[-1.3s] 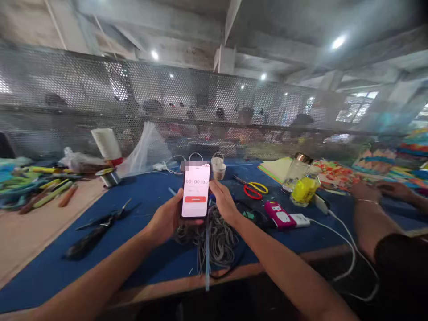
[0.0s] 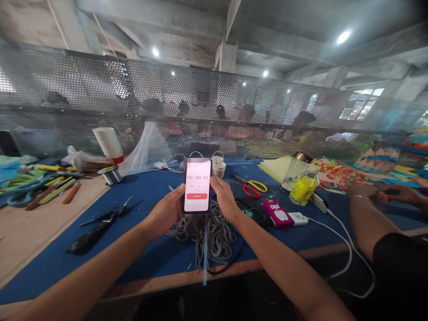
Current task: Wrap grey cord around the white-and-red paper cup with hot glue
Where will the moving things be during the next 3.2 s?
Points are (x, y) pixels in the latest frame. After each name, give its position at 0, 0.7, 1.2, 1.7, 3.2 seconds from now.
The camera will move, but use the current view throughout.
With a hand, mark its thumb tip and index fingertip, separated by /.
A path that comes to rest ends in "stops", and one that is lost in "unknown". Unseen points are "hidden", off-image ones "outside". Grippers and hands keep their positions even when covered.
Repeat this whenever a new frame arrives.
smartphone with timer on screen: (197, 185) (197, 185) (189, 163) (188, 146) (178, 150)
left hand: (188, 186)/(200, 184) (188, 185)/(197, 182) (182, 163)/(192, 161) (184, 146)/(185, 144) (175, 149)/(176, 148)
right hand: (212, 178)/(204, 184) (212, 178)/(204, 184) (216, 174)/(208, 175) (215, 174)/(207, 176) (211, 177)/(202, 180)

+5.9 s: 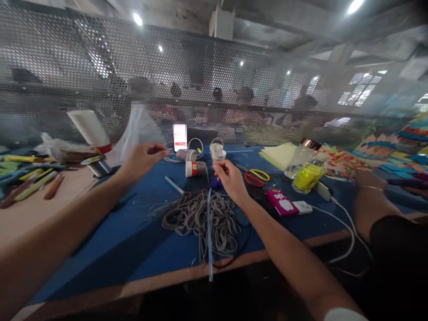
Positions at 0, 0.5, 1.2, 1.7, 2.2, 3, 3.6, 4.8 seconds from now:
white-and-red paper cup: (196, 169) (196, 169) (195, 169) (191, 165) (185, 172) (188, 178) (182, 176) (169, 168)
blue hot glue gun: (215, 183) (215, 183) (216, 182) (218, 171) (235, 157) (212, 170) (212, 174) (204, 181)
left hand: (167, 153)/(165, 152) (182, 176)/(181, 171) (193, 168)/(186, 165) (193, 168)/(191, 168) (188, 179)/(186, 174) (194, 188)/(192, 182) (187, 184)/(187, 180) (178, 178)/(177, 172)
right hand: (217, 165)/(214, 169) (224, 176)/(224, 177) (222, 187)/(223, 181) (225, 178)/(227, 172) (226, 164)/(229, 160) (201, 180)/(203, 177) (200, 183)/(200, 184) (197, 191)/(201, 196)

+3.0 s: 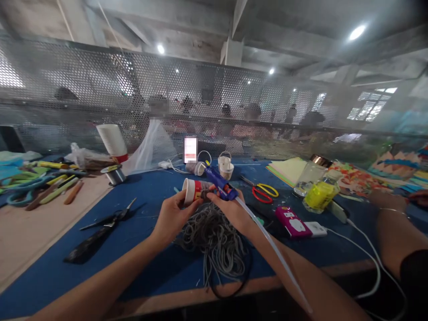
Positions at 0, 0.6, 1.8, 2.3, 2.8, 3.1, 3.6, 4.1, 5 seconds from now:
white-and-red paper cup: (197, 191) (191, 188) (180, 180) (180, 180) (180, 180) stops
blue hot glue gun: (221, 184) (221, 187) (213, 194) (212, 194) (213, 194) (213, 194) (214, 193) stops
left hand: (202, 201)/(201, 195) (197, 197)/(196, 193) (188, 190)/(187, 184) (188, 191)/(187, 185) (188, 191)/(187, 185) (189, 192)/(188, 186) (190, 192)/(188, 186) (190, 194)/(189, 187) (191, 196)/(189, 190)
right hand: (210, 193)/(211, 190) (209, 196)/(209, 197) (205, 204)/(209, 209) (206, 204)/(214, 215) (206, 203)/(216, 217) (206, 203)/(217, 218) (207, 203)/(217, 216) stops

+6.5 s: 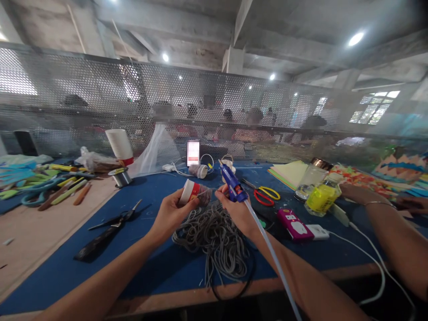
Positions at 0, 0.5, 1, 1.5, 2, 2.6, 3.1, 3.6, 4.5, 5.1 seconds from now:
white-and-red paper cup: (195, 193) (203, 206) (204, 207) (203, 206) (203, 206) (205, 207) (204, 207) (205, 207) (204, 201) (202, 192)
left hand: (200, 200)/(200, 195) (205, 213)/(207, 210) (207, 215)/(207, 213) (196, 201)/(205, 207) (195, 200)/(203, 207) (196, 201)/(204, 208) (196, 202)/(205, 209) (195, 202)/(205, 207) (193, 196)/(200, 200) (191, 192)/(196, 193)
right hand: (218, 191)/(223, 193) (224, 185)/(229, 188) (224, 186)/(228, 188) (223, 187)/(228, 188) (224, 186)/(229, 187) (223, 188)/(226, 190) (221, 190)/(223, 191) (217, 194)/(219, 194) stops

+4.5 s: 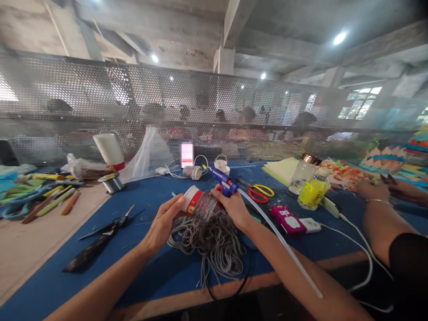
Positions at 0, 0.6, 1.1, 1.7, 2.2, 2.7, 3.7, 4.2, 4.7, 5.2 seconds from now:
white-and-red paper cup: (198, 202) (196, 193) (195, 196) (193, 194) (183, 186) (181, 184) stops
blue hot glue gun: (223, 182) (222, 181) (221, 182) (228, 180) (224, 184) (209, 198) stops
left hand: (186, 198)/(194, 202) (184, 195)/(190, 195) (188, 196)/(196, 193) (189, 197)/(194, 195) (179, 191)/(185, 188) (180, 192)/(186, 186) (179, 191)/(182, 184) (180, 192)/(183, 186) stops
right hand: (213, 190)/(215, 193) (211, 191)/(214, 192) (209, 193)/(212, 191) (214, 192)/(216, 191) (213, 192)/(212, 195) (201, 210)/(200, 208) (199, 212)/(210, 220) stops

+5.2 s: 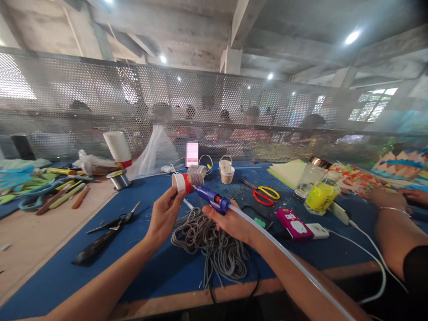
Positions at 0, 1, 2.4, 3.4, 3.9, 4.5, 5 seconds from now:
white-and-red paper cup: (185, 183) (186, 183) (186, 183) (186, 183) (184, 182) (189, 185) (195, 190)
blue hot glue gun: (214, 200) (215, 198) (216, 196) (218, 195) (215, 197) (221, 195) (217, 193)
left hand: (187, 191)/(190, 186) (187, 193)/(189, 193) (187, 196)/(185, 203) (187, 196)/(182, 205) (185, 194)/(184, 199) (186, 190)/(191, 186) (193, 194)/(200, 188)
right hand: (206, 210)/(213, 221) (206, 209)/(214, 220) (208, 205)/(216, 218) (209, 205)/(217, 218) (208, 207)/(217, 220) (207, 205)/(212, 207) (207, 207)/(213, 205)

